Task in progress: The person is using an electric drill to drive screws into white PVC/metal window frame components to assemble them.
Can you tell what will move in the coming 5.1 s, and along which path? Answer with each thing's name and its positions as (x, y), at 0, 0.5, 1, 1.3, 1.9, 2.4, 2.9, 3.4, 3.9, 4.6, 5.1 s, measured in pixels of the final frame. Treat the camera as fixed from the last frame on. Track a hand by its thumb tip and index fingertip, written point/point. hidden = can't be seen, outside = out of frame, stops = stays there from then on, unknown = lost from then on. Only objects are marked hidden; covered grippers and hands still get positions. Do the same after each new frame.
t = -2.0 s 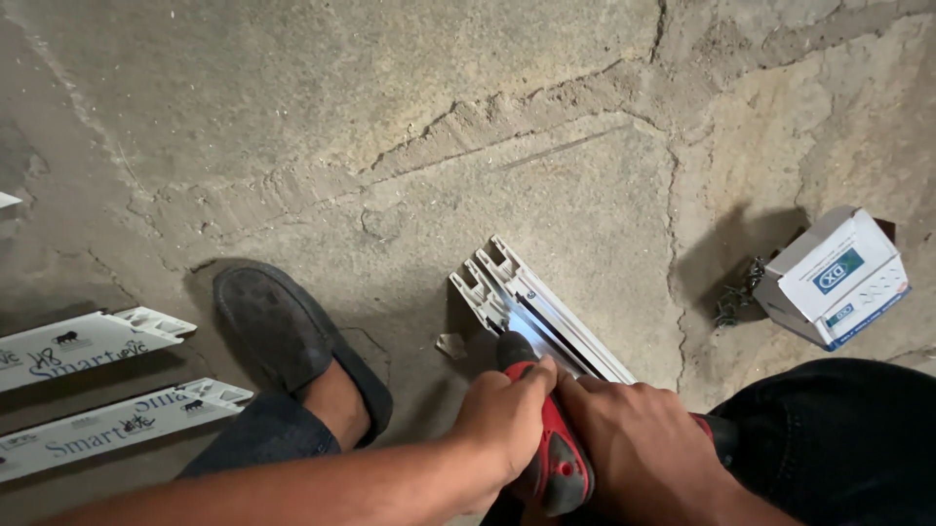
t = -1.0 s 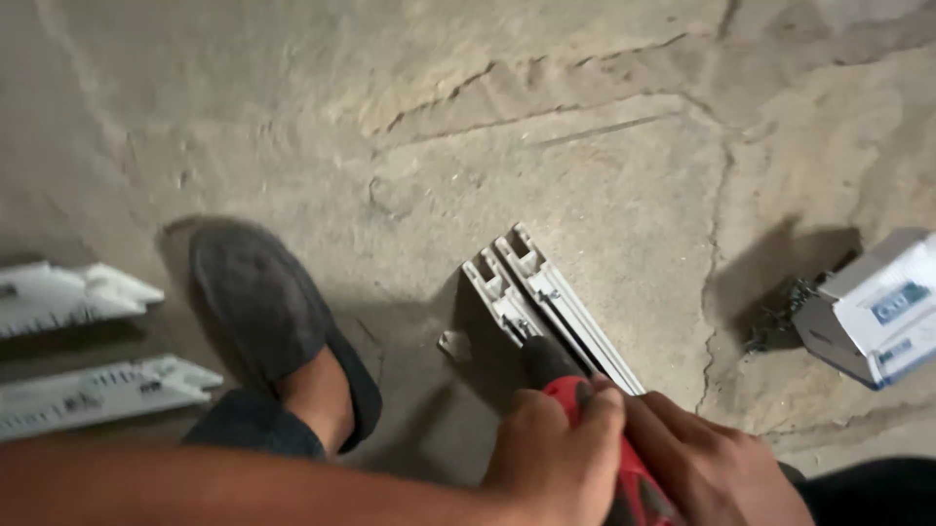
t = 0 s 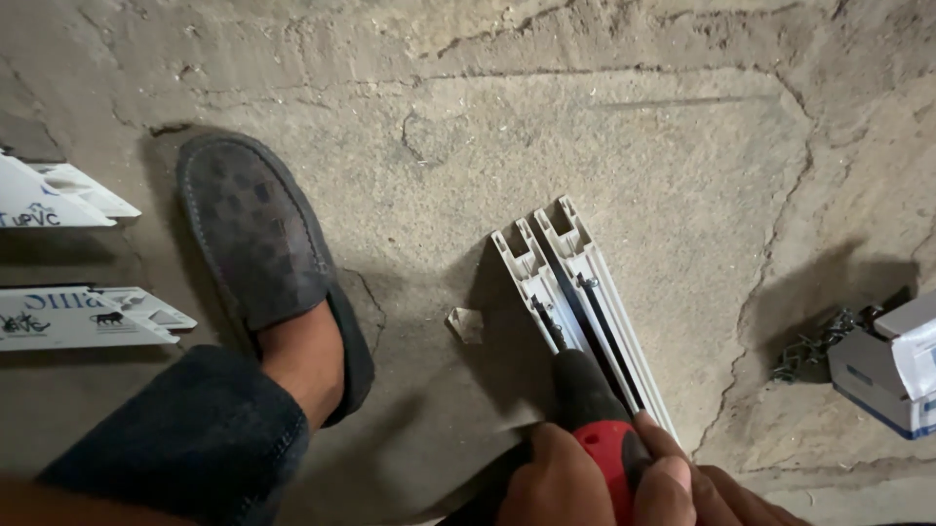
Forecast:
red and black cordless drill: (603, 446) (723, 514) outside outside outside outside outside outside outside outside outside
left hand: (663, 463)/(562, 453) outside/(709, 484) outside outside outside outside outside outside outside outside outside

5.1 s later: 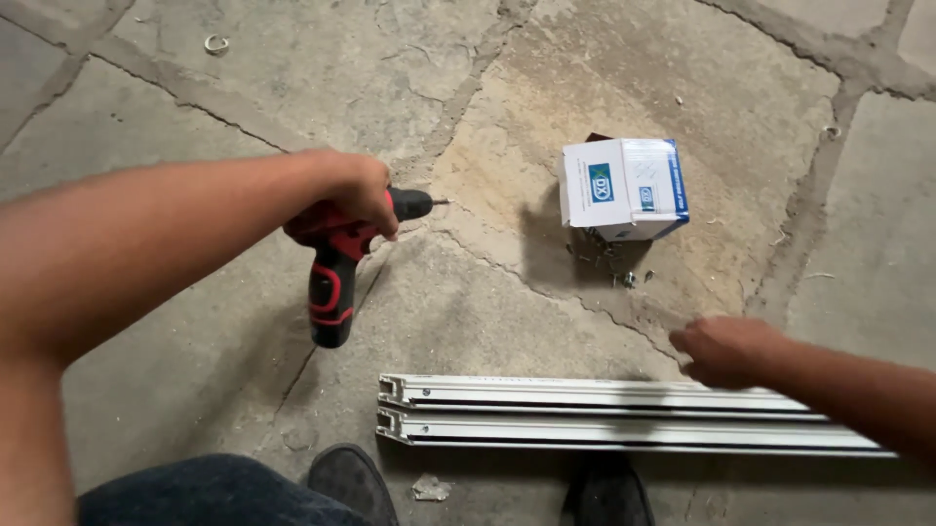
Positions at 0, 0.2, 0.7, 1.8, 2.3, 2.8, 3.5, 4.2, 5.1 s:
red and black cordless drill: (345, 241) (353, 246) (454, 282) (654, 393) (643, 310) (646, 490) (700, 470) (738, 474) (760, 438)
white PVC window frame profile: (622, 397) (622, 397) (622, 397) (622, 397) (611, 382) (676, 374) (691, 362) (690, 367) (558, 412)
left hand: (389, 239)/(368, 217) (392, 255)/(384, 231) (487, 279)/(468, 250) (437, 412)/(441, 380) (441, 417)/(453, 409) (511, 413)/(510, 388) (519, 403)/(512, 358) (522, 397)/(512, 364) (573, 308)/(598, 296)
right hand: (681, 369)/(688, 353) (668, 329)/(672, 312) (652, 357)/(659, 331) (678, 447)/(632, 416) (647, 356)/(609, 336) outside/(643, 417) (722, 500)/(673, 394) outside/(714, 455) (738, 488)/(728, 446)

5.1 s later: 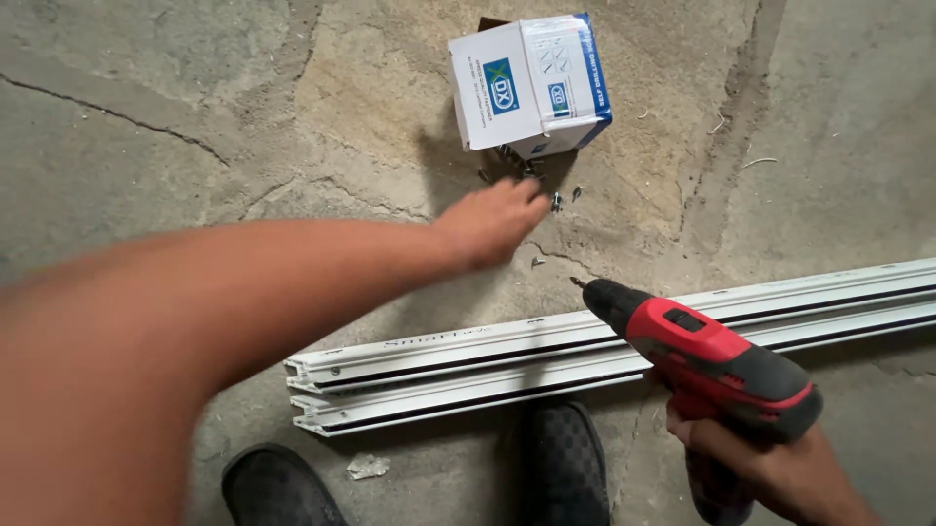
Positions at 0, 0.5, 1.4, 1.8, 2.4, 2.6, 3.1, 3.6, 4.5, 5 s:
red and black cordless drill: (709, 373) (709, 320) (565, 439) (465, 521) outside outside outside outside outside outside
left hand: (507, 230)/(537, 209) (536, 194)/(535, 193) (331, 322)/(329, 329) (291, 408)/(319, 387) (284, 443)/(302, 443) (280, 445)/(299, 444) (324, 468)/(345, 473) (341, 450)/(368, 457) (340, 458)/(356, 466) (243, 444)/(269, 435)
right hand: (681, 428)/(675, 379) (697, 390)/(682, 339) unknown

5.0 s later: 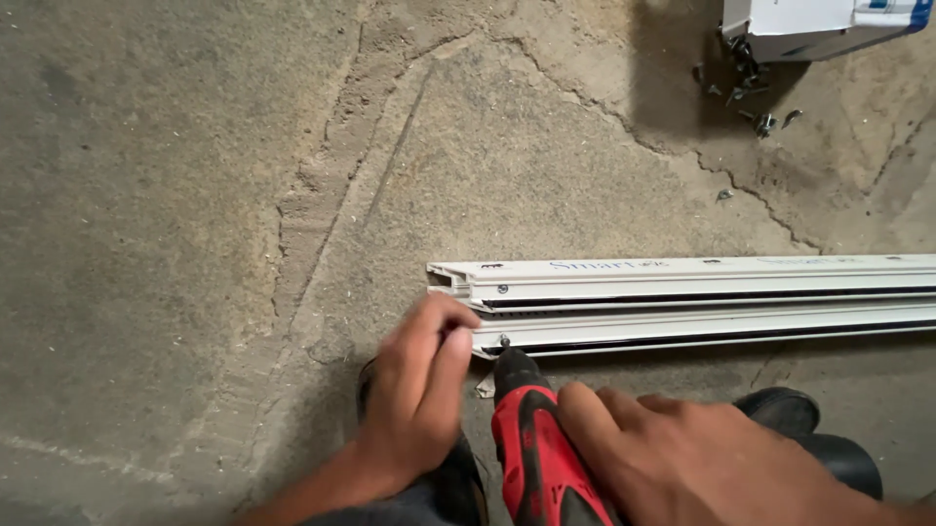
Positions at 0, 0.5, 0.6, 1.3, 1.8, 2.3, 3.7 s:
red and black cordless drill: (541, 453) (519, 401) (519, 398) (512, 414) (562, 456) (674, 436) (522, 308)
white PVC window frame profile: (684, 326) (684, 326) (684, 326) (684, 326) (684, 326) (684, 326) (461, 324)
left hand: (457, 331)/(475, 324) (592, 501)/(633, 484) (574, 488)/(611, 479) (561, 490)/(590, 479) (455, 367)/(458, 333) (472, 327)/(475, 324) (476, 345)/(470, 306)
right hand: (595, 483)/(600, 428) (658, 493)/(634, 464) (658, 501)/(629, 466) (604, 510)/(576, 479) (640, 494)/(611, 432) (720, 495)/(702, 383) (542, 401)/(525, 348)

